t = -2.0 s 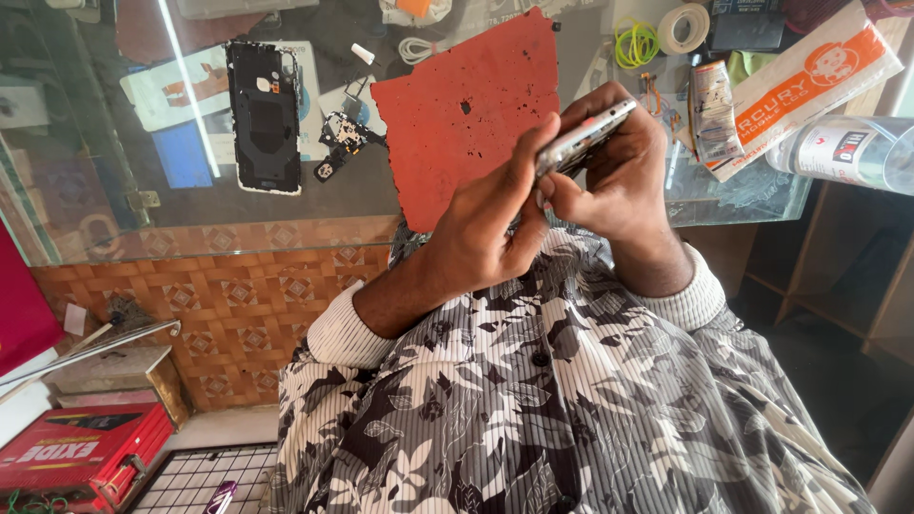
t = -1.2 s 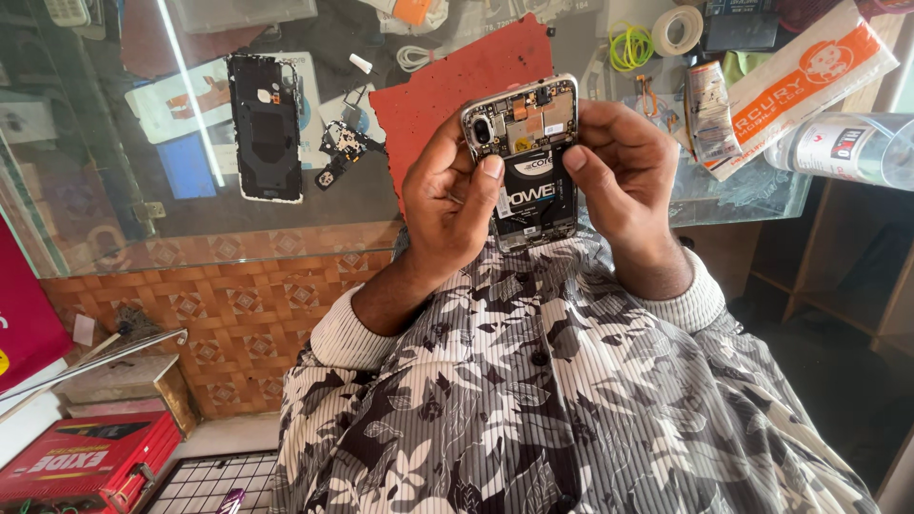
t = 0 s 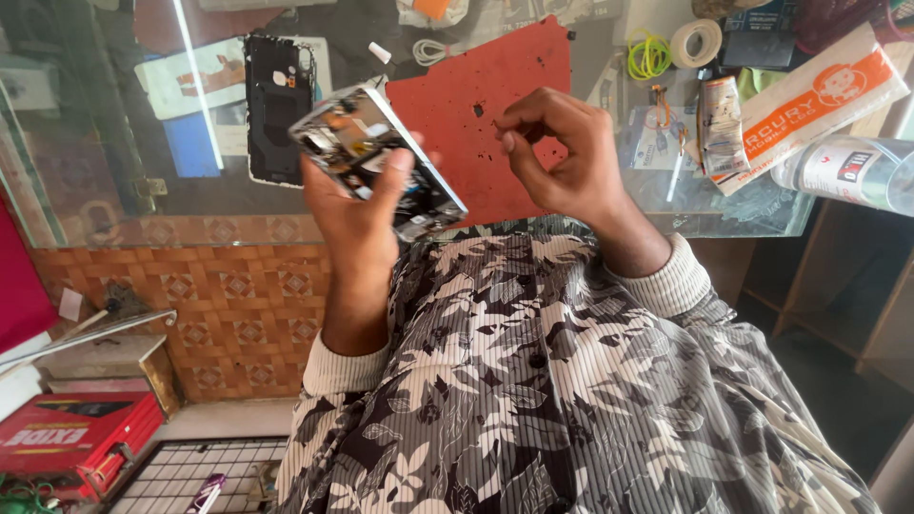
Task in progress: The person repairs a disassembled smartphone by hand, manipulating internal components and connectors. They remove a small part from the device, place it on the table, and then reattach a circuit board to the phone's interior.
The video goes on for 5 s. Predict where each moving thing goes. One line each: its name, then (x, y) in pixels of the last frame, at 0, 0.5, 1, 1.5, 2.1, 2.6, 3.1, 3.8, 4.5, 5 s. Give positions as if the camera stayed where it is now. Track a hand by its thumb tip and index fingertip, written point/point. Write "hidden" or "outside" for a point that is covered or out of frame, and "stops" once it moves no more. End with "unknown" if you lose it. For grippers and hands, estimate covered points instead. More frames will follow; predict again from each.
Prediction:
opened smartphone with exposed battery: (377, 161) (469, 197) (485, 200) (497, 213) (525, 227) (531, 232) (522, 230) (507, 185) stops
left hand: (401, 160)/(354, 122) (505, 208)/(455, 159) (519, 211)/(470, 163) (530, 221)/(484, 178) (546, 231)/(515, 200) (553, 236)/(517, 207) (546, 239)/(506, 205) (512, 188)/(491, 144) (511, 196)/(496, 143) (514, 198)/(496, 144)
right hand: (512, 133)/(507, 122) (527, 174)/(545, 170) (545, 174)/(537, 180) (551, 201)/(555, 169) (564, 204)/(564, 184) (567, 205)/(569, 190) (563, 216)/(564, 197) (540, 177)/(546, 155) (540, 173)/(545, 143) (543, 177)/(546, 150)

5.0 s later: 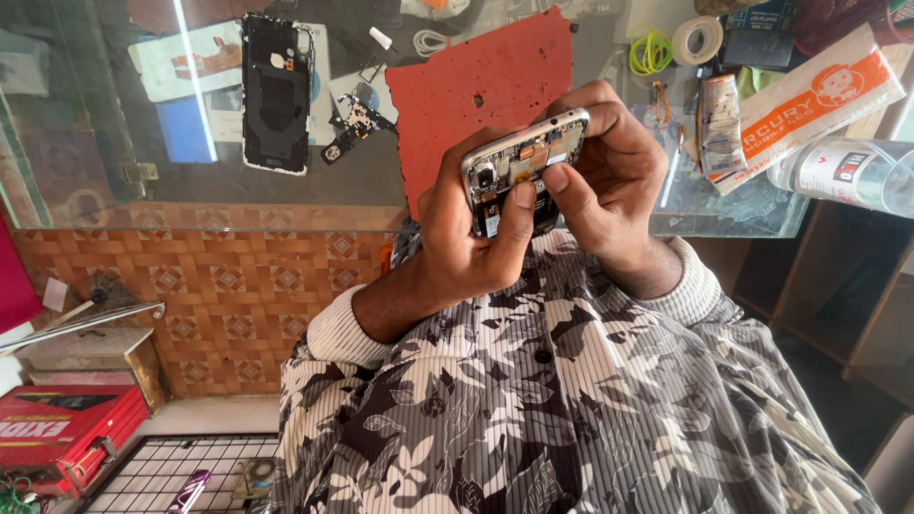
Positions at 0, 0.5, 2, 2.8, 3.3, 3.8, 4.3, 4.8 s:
opened smartphone with exposed battery: (523, 174) (523, 175) (559, 219) (557, 195) (488, 129) (487, 96) (500, 135) (503, 136)
left hand: (523, 188)/(508, 131) (524, 189)/(507, 135) (548, 241)/(539, 193) (541, 209)/(537, 172) (485, 109)/(476, 57) (421, 79)/(482, 19) (479, 100)/(466, 68) (499, 104)/(474, 89)
right hand: (554, 168)/(558, 141) (551, 169)/(561, 144) (578, 214)/(575, 175) (569, 192)/(572, 160) (559, 177)/(578, 78) (536, 168)/(530, 153) (543, 169)/(550, 144) (545, 173)/(546, 145)

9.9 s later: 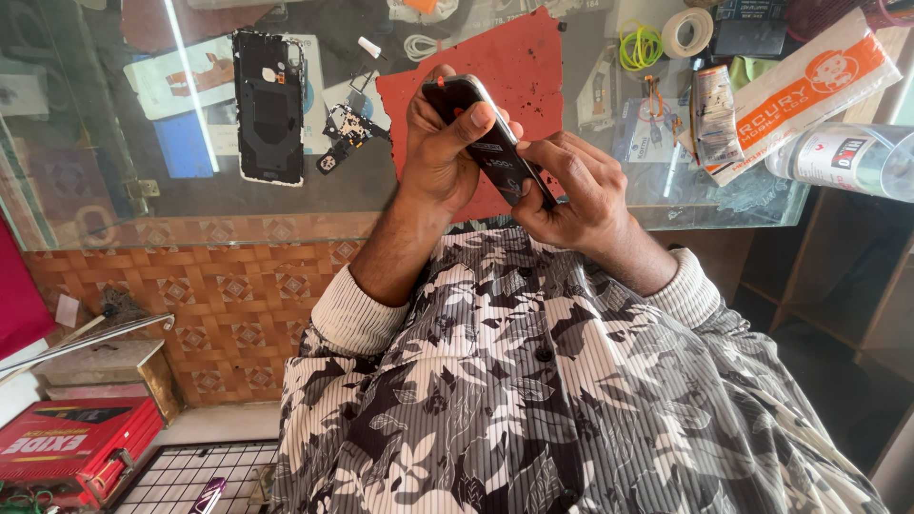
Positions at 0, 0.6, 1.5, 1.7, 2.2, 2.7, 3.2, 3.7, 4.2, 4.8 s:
opened smartphone with exposed battery: (490, 143) (490, 141) (495, 175) (537, 180) (556, 178) (564, 190) (575, 191) (562, 193) (585, 208) (592, 210)
left hand: (483, 110)/(467, 100) (485, 106)/(471, 101) (482, 231)/(461, 174) (498, 251)/(487, 206) (535, 249)/(535, 248) (540, 271)/(536, 262) (530, 269)/(541, 268) (543, 277)/(531, 260) (548, 275)/(529, 280) (555, 271)/(535, 274)
right hand: (536, 176)/(531, 147) (538, 175)/(533, 140) (532, 178)/(547, 164) (574, 179)/(587, 183) (597, 194)/(598, 185) (602, 223)/(600, 213) (608, 226)/(610, 222) (597, 217)/(596, 216) (602, 251)/(601, 250) (612, 253)/(605, 254)

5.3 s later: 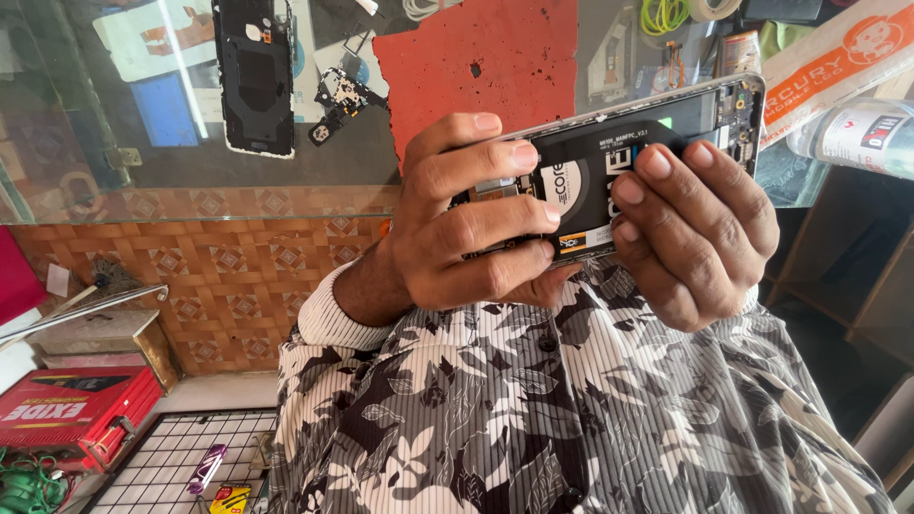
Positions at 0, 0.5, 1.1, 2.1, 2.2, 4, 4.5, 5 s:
opened smartphone with exposed battery: (600, 178) (600, 188) (525, 138) (521, 133) (518, 134) (512, 146) (505, 167) (520, 147)
left hand: (577, 286)/(544, 246) (562, 277)/(537, 253) (531, 178)/(501, 158) (510, 162)/(502, 145) (498, 161)/(496, 149) (486, 179)/(492, 164) (489, 184)/(494, 168) (508, 206)/(493, 168)
right hand: (620, 218)/(620, 216) (632, 231)/(619, 227) (552, 144)/(554, 147) (653, 68)/(656, 56) (658, 66)/(669, 53) unknown

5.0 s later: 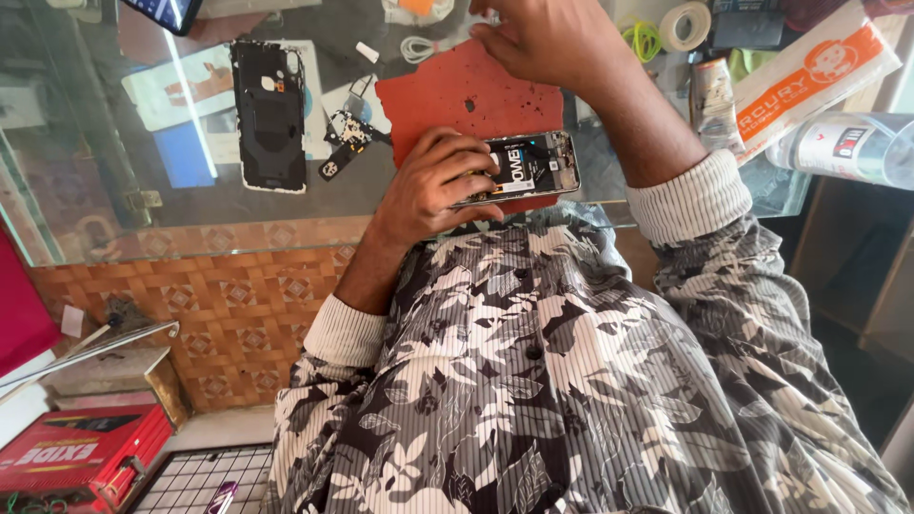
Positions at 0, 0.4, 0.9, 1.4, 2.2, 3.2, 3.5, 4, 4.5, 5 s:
opened smartphone with exposed battery: (511, 168) (512, 172) (510, 168) (522, 146) (526, 156) (548, 149) (571, 179) (520, 142) (501, 152) (491, 173)
small white plastic cap: (367, 51) (378, 50) (458, 84) (553, 124) (525, 150) hidden hidden hidden (626, 195) (615, 218)
left hand: (502, 224)/(487, 189) (507, 216)/(491, 189) (503, 208)/(489, 185) (512, 173)/(503, 146) (513, 175)/(502, 155) (546, 179)/(540, 173) (528, 213)/(504, 92) (550, 170)/(543, 126) (559, 185)/(539, 131) (560, 203)/(560, 163)
right hand: (475, 35)/(480, 13) (378, 64)/(373, 32) (433, 39)/(426, 21) (550, 134)/(546, 111) (525, 155)/(523, 142) (645, 80)/(628, 97) (612, 96)/(614, 108) (663, 101)/(657, 95) (604, 197)/(640, 183) (583, 217)/(632, 219)

